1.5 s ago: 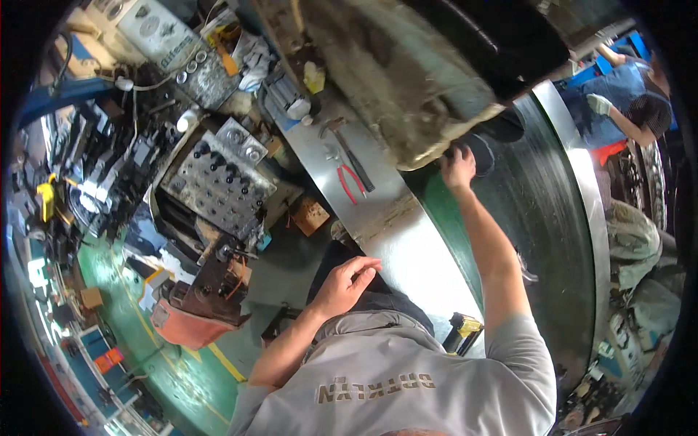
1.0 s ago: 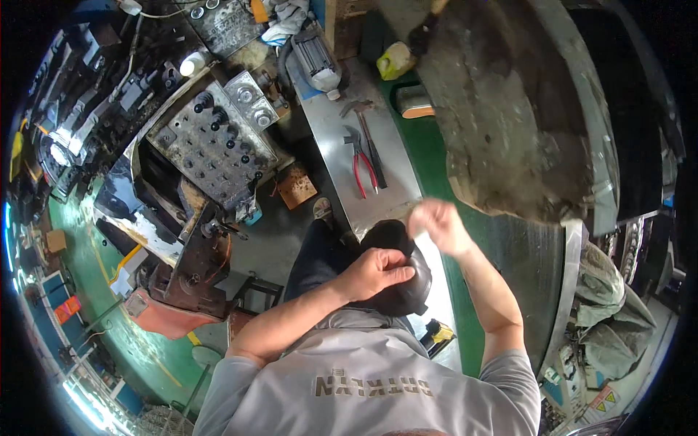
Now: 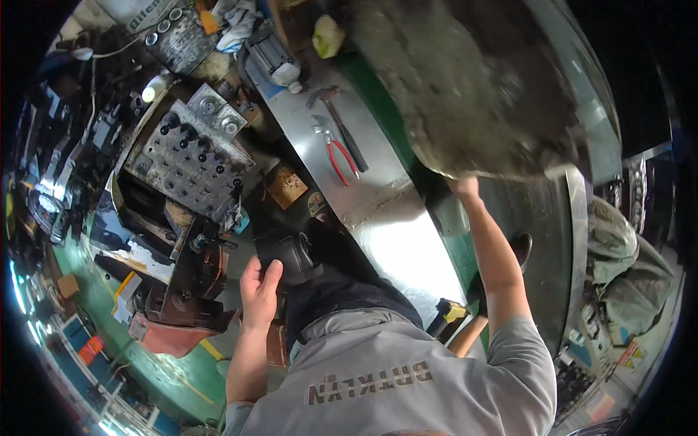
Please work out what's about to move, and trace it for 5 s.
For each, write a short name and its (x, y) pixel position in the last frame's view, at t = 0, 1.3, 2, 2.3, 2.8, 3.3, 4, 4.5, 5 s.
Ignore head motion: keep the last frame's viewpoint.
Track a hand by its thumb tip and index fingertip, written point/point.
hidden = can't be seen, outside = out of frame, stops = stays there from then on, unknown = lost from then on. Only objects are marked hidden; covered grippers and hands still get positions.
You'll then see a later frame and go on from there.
black leather lace-up shoe upper: (284, 249) (467, 261) (456, 264) (439, 291) (253, 338) (86, 322) (51, 253) (48, 250) (58, 234)
green shoe last: hidden (424, 274) (420, 297) (413, 352) (272, 402) (133, 383) (76, 291) (70, 286) (83, 277)
left hand: (279, 262)/(281, 250) (391, 236)/(407, 235) (371, 256)/(389, 254) (392, 282)/(397, 284) (226, 294)/(248, 286) (91, 302)/(98, 285) (57, 242)/(62, 238) (54, 238)/(59, 229) (62, 231)/(70, 219)
right hand: (441, 173)/(447, 155) (493, 249)/(488, 239) (498, 230)/(487, 221) (472, 219)/(459, 217) (266, 198)/(267, 214) (81, 232)/(86, 235) (68, 195)/(69, 199) (62, 192)/(65, 201) (73, 180)/(74, 183)

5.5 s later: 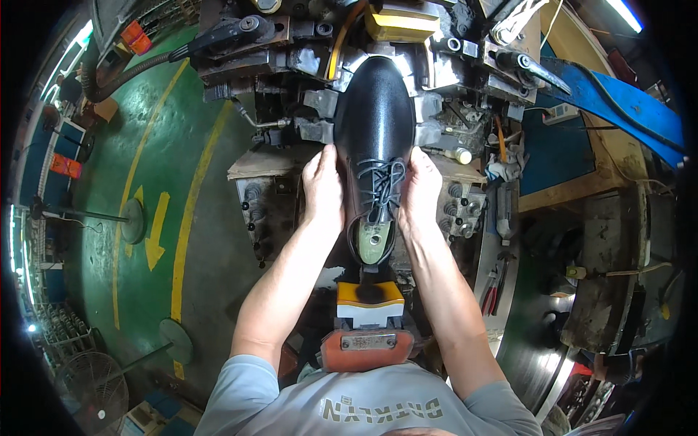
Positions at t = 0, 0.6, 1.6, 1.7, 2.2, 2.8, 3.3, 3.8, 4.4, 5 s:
black leather lace-up shoe upper: (375, 156) (377, 155) (379, 171) (376, 170) (376, 171) (376, 171) (376, 171) (376, 171) (388, 175) (390, 182)
green shoe last: (373, 241) (374, 243) (375, 242) (373, 241) (374, 239) (374, 239) (374, 239) (374, 239) (365, 232) (360, 231)
left hand: (328, 144)/(347, 145) (326, 166)/(360, 170) (326, 170)/(354, 171) (325, 169)/(355, 171) (291, 250)/(307, 261) (295, 247)/(315, 256) (293, 249)/(299, 229) (360, 201)/(309, 158) (380, 194)/(316, 142) (376, 193)/(312, 143)
right hand: (413, 150)/(406, 152) (418, 149)/(383, 153) (411, 184)/(379, 179) (411, 182)/(380, 177) (453, 241)/(436, 242) (429, 295)/(415, 295) (424, 324)/(410, 327) (453, 341)/(437, 343) (449, 344)/(439, 347) (437, 347)/(433, 347)

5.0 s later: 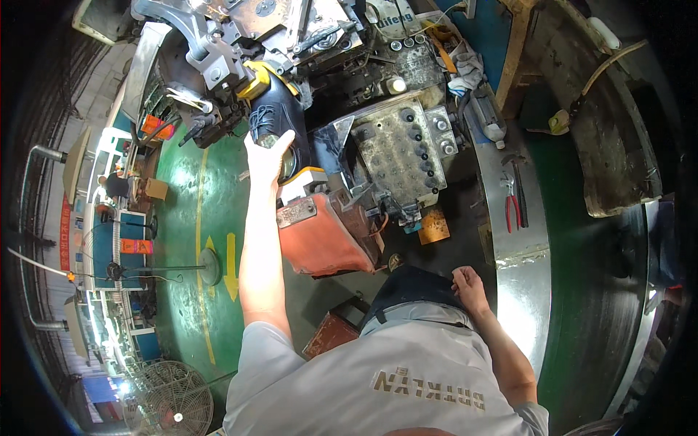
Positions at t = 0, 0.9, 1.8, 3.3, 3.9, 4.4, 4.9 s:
black leather lace-up shoe upper: (278, 122) (284, 132) (474, 230) (588, 341) (588, 341) hidden hidden
green shoe last: (282, 159) (279, 166) (439, 282) hidden hidden hidden hidden
black leather lace-up shoe upper: hidden hidden (622, 259) (622, 259) (626, 266) (562, 284) (541, 266)
green shoe last: hidden hidden hidden (624, 217) (624, 217) (624, 217) (608, 229)
left hand: (292, 136)/(253, 128) (279, 137)/(277, 132) (454, 258)/(458, 234) (534, 294)/(532, 296) (559, 268)/(556, 275) (571, 292)/(569, 287) (553, 276)/(550, 267)
right hand: (455, 272)/(454, 275) (453, 273)/(451, 276) (462, 285)/(489, 241) (576, 298)/(571, 294) (624, 260)/(624, 263) (606, 231)/(600, 233) (593, 236)/(592, 246)

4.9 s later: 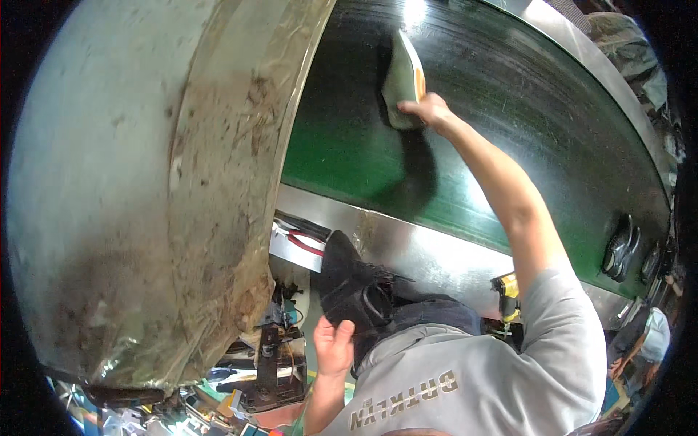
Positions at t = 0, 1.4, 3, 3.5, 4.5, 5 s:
black leather lace-up shoe upper: (352, 289) (429, 262) (285, 372) (222, 383) (190, 365) (192, 357)
green shoe last: (404, 82) (386, 331) outside (250, 430) (211, 394) (218, 385)
left hand: (349, 323)/(345, 305) (364, 299)/(379, 288) (250, 394)/(262, 387) (208, 411)/(207, 403) (185, 392)/(185, 384) (186, 388)/(185, 380)
right hand: (402, 108)/(420, 106) (484, 222)/(462, 217) (205, 355)/(213, 356) (183, 380)/(187, 382) (169, 375)/(173, 378) (171, 364)/(175, 367)

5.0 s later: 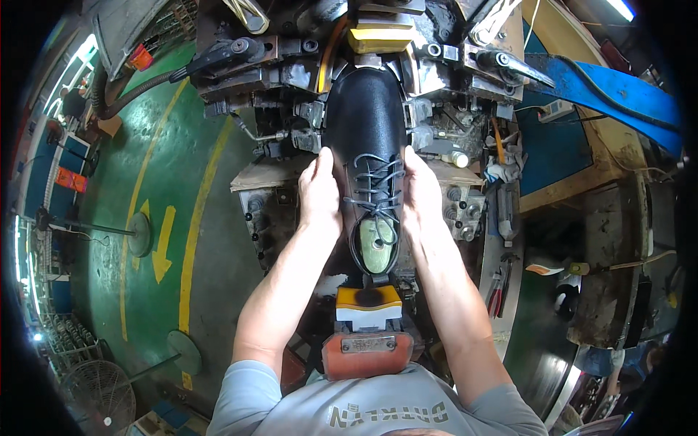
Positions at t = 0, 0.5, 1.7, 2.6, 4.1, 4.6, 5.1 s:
black leather lace-up shoe upper: (369, 166) (370, 167) (366, 171) (370, 178) (370, 178) (377, 175) (376, 182)
left hand: (324, 149)/(341, 150) (323, 159)/(337, 157) (324, 187)/(353, 184) (299, 244)/(318, 249) (300, 238)/(307, 220) (384, 202)/(324, 154) (395, 206)/(323, 159)
right hand: (408, 147)/(390, 145) (405, 158)/(398, 164) (403, 194)/(378, 191) (439, 232)/(429, 233) (416, 335)/(410, 337) (439, 347)/(433, 348) (436, 350)/(433, 350)

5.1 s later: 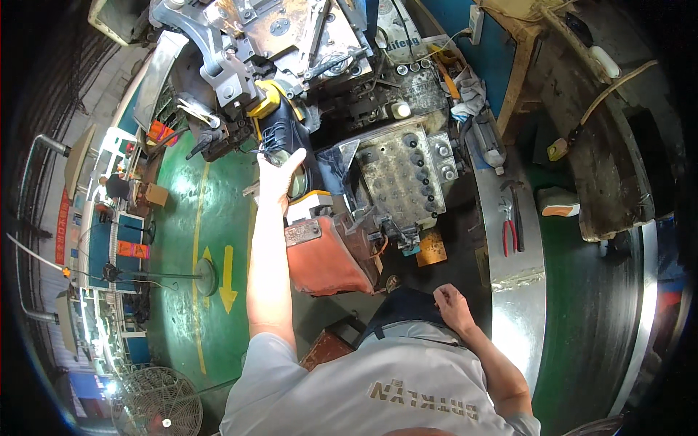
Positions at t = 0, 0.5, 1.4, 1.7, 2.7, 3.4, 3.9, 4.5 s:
black leather lace-up shoe upper: (287, 142) (284, 141) (286, 139) (287, 166) (502, 273) (570, 352) stops
green shoe last: (294, 181) (293, 180) (300, 181) (279, 205) (508, 252) hidden hidden hidden
left hand: (305, 152)/(267, 145) (308, 155)/(268, 143) (304, 161)/(274, 142) (272, 180)/(286, 165) (455, 271)/(466, 265) (456, 303)/(460, 298) (492, 312)/(493, 308) (542, 310)/(542, 306)
right hand: (438, 291)/(438, 294) (435, 294)/(436, 295) (430, 295)/(432, 293) (429, 297)/(432, 296) (524, 276)/(506, 266) (569, 354)/(564, 345) (526, 323)/(520, 321) (578, 302)/(581, 301)

